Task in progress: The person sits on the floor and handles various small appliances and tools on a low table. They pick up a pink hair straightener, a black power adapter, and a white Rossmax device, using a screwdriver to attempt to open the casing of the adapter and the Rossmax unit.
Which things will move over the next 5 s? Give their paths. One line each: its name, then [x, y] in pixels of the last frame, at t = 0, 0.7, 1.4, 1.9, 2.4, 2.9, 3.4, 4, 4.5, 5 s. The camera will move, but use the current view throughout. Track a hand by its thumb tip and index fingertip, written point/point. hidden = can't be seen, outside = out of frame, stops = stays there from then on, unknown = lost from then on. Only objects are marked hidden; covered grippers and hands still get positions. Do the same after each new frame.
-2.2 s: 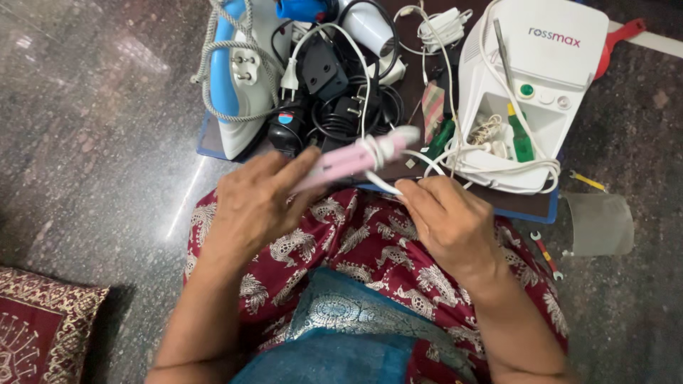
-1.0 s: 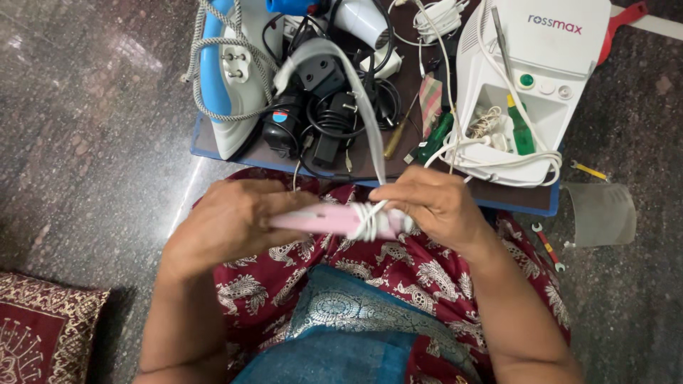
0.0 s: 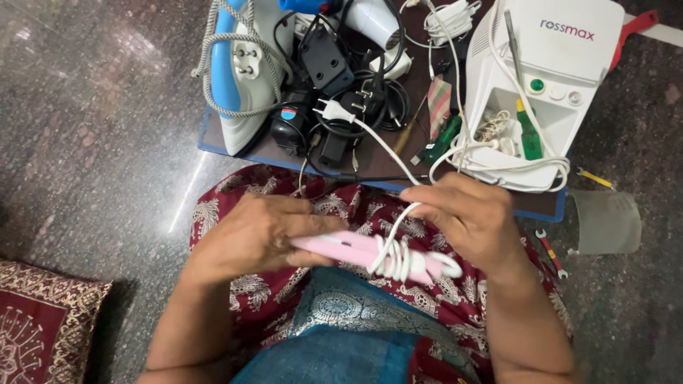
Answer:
pink hair straightener with white cord: [371, 254] [315, 114] [356, 139] [377, 208] [365, 133] [393, 229] [383, 138] [366, 124] [353, 139] [381, 134]
left hand: [327, 263]/[338, 226] [297, 155]/[275, 116] [333, 179]/[318, 134] [351, 223]/[358, 189] [340, 171]/[329, 132] [355, 243]/[369, 208] [360, 175]/[357, 145] [372, 157]/[363, 122] [364, 158]/[371, 131] [398, 173]/[371, 125]
right hand: [416, 212]/[412, 193] [375, 232]/[380, 217] [385, 194]/[382, 183] [430, 191]/[428, 172] [381, 198]/[389, 192] [423, 191]/[412, 184] [377, 187]/[372, 161] [378, 194]/[391, 157] [380, 188]/[395, 174] [386, 190]/[398, 145]

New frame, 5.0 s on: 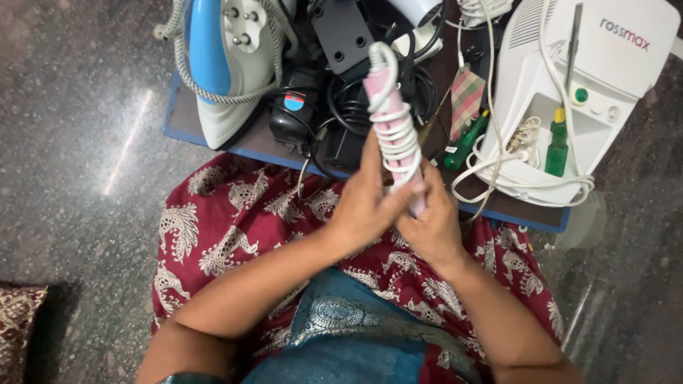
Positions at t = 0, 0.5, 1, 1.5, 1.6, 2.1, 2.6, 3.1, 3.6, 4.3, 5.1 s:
pink hair straightener with white cord: [395, 137] [361, 29] outside outside outside [309, 41] stops
black battery charger adapter with short cable: [476, 53] [476, 53] [476, 53] [476, 53] [476, 53] [476, 53] [476, 70] [404, 111] [428, 123] [386, 88] [406, 106]
screwdriver with amber handle: [426, 130] [426, 130] [426, 130] [426, 130] [426, 130] [426, 130] [426, 130] [426, 130] [426, 130] [420, 160] [545, 161]
thin off-white cable: [490, 98] [490, 98] [490, 98] [490, 98] [490, 98] [490, 98] [490, 98] [413, 176] [466, 189] [578, 97] [578, 97]
left hand: [415, 186]/[385, 125] [335, 88]/[336, 15] outside [305, 41]/[273, 11] [305, 41]/outside [482, 94]/[495, 77] [479, 90]/[451, 76] [408, 125]/[377, 110] [400, 142]/[383, 124] [391, 116]/[391, 84] [390, 100]/[413, 78]
right hand: [395, 201]/[412, 150] [422, 222]/[436, 167] [500, 203]/[505, 163] [502, 195]/[516, 157] [502, 193]/[518, 155] [573, 167]/[586, 138] [572, 167]/[587, 134] [556, 176]/[572, 142] [464, 160]/[448, 162] [438, 168]/[443, 161] [580, 177]/[556, 167]

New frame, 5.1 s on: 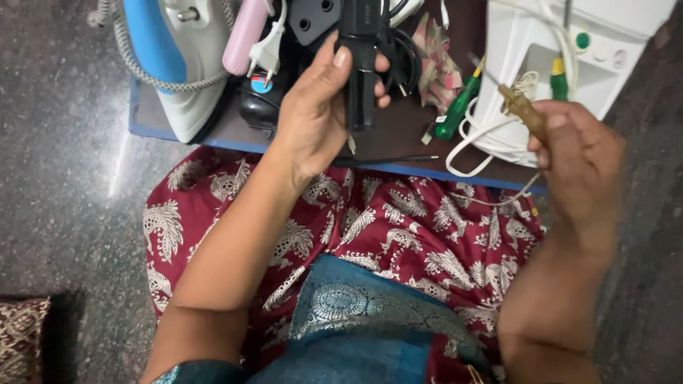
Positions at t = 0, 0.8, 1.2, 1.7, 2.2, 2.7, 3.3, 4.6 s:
black battery charger adapter with short cable: [361, 55] [350, 88] [358, 96] [380, 115] [386, 134] [399, 122] [379, 106] [395, 115]
screwdriver with amber handle: [520, 107] [370, 125] [379, 140] [466, 98] [436, 92] [450, 92] [446, 140] [457, 122]
left hand: [342, 50]/[368, 24] [350, 63]/[380, 76] [362, 70]/[385, 73] [380, 84]/[404, 93] [398, 101]/[413, 131] [398, 106]/[420, 105] [391, 99]/[373, 69] [397, 111]/[406, 86]
right hand: [552, 118]/[529, 110] [377, 127]/[381, 95] [382, 136]/[375, 126] [448, 102]/[459, 78] [424, 113]/[427, 85] [437, 103]/[437, 85] [435, 151]/[435, 138] [442, 131]/[442, 119]

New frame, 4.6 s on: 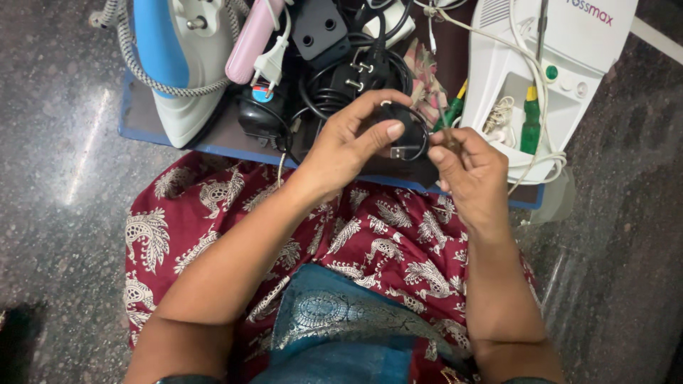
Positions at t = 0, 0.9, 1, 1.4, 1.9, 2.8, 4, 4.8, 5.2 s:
black battery charger adapter with short cable: [399, 132] [385, 181] [374, 181] [383, 161] [387, 153] [413, 145] [394, 142] [402, 143] [386, 104]
screwdriver with amber handle: [451, 142] [455, 144] [451, 149] [463, 138] [438, 138] [484, 128] [530, 123] [439, 142] [445, 132]
left hand: [399, 128]/[407, 105] [396, 122]/[421, 116] [396, 125]/[415, 116] [402, 136]/[408, 115] [404, 150]/[410, 131] [420, 177]/[417, 103] [380, 166]/[387, 127] [405, 171]/[419, 121] [387, 134]/[395, 96]
right hand: [433, 148]/[433, 137] [444, 154]/[440, 150] [449, 154]/[450, 147] [439, 149]/[443, 145] [419, 146]/[422, 138] [468, 134]/[470, 127] [513, 120]/[500, 103] [413, 150]/[424, 128] [426, 141]/[429, 112]

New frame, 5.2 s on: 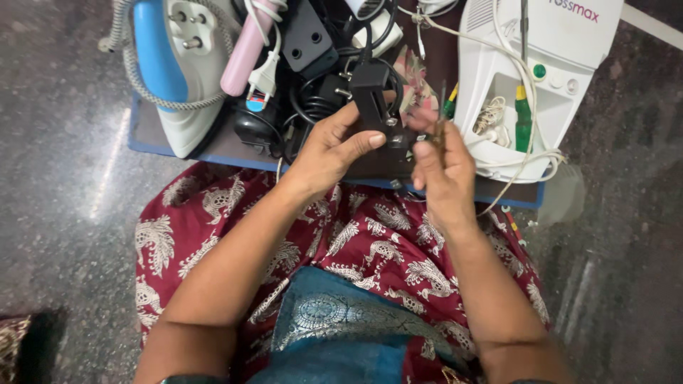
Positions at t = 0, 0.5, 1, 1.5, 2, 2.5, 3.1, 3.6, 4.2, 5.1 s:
black battery charger adapter with short cable: [378, 109] [357, 119] [379, 142] [393, 151] [381, 163] [386, 178] [353, 113] [369, 75] [362, 90] [360, 113]
screwdriver with amber handle: [439, 133] [436, 153] [437, 176] [436, 182] [444, 177] [450, 197] [457, 146] [428, 138] [401, 148] [420, 156]
left hand: [380, 137]/[387, 101] [335, 111]/[355, 115] [353, 135]/[375, 131] [371, 154]/[388, 141] [356, 146]/[379, 151] [364, 161]/[390, 153] [331, 118]/[360, 97] [359, 101]/[373, 69] [372, 120]/[342, 53] [358, 121]/[336, 70]
right hand: [420, 143]/[423, 115] [433, 164]/[433, 133] [386, 190]/[471, 125] [411, 160]/[440, 116] [396, 160]/[426, 117] [425, 156]/[435, 142] [430, 152]/[466, 92] [431, 150]/[431, 110] [398, 159]/[396, 118] [389, 166]/[403, 129]

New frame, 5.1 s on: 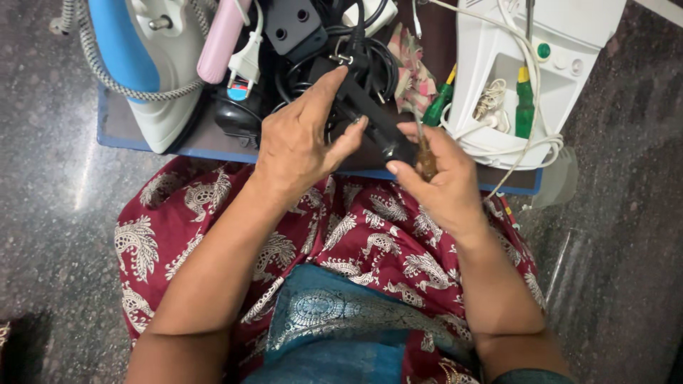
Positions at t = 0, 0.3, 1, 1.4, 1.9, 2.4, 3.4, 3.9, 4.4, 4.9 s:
black battery charger adapter with short cable: [363, 112] [392, 123] [402, 144] [405, 151] [398, 133] [384, 108] [383, 99] [364, 86] [377, 146] [411, 166]
screwdriver with amber handle: [425, 156] [461, 137] [479, 135] [478, 132] [485, 98] [429, 155] [424, 145] [410, 145] [438, 153] [476, 135]
left hand: [362, 122]/[338, 68] [358, 119]/[342, 92] [366, 157]/[372, 135] [363, 168]/[387, 148] [362, 160]/[377, 117] [363, 147]/[347, 92] [360, 147]/[362, 99] [346, 124]/[334, 65] [361, 150]/[367, 128] [392, 187]/[398, 163]
right hand: [393, 167]/[407, 128] [428, 146]/[436, 118] [442, 147]/[447, 125] [441, 146]/[445, 125] [478, 105]/[487, 66] [427, 165]/[429, 133] [428, 150]/[417, 127] [406, 164]/[407, 130] [424, 171]/[432, 135] [461, 144]/[458, 134]

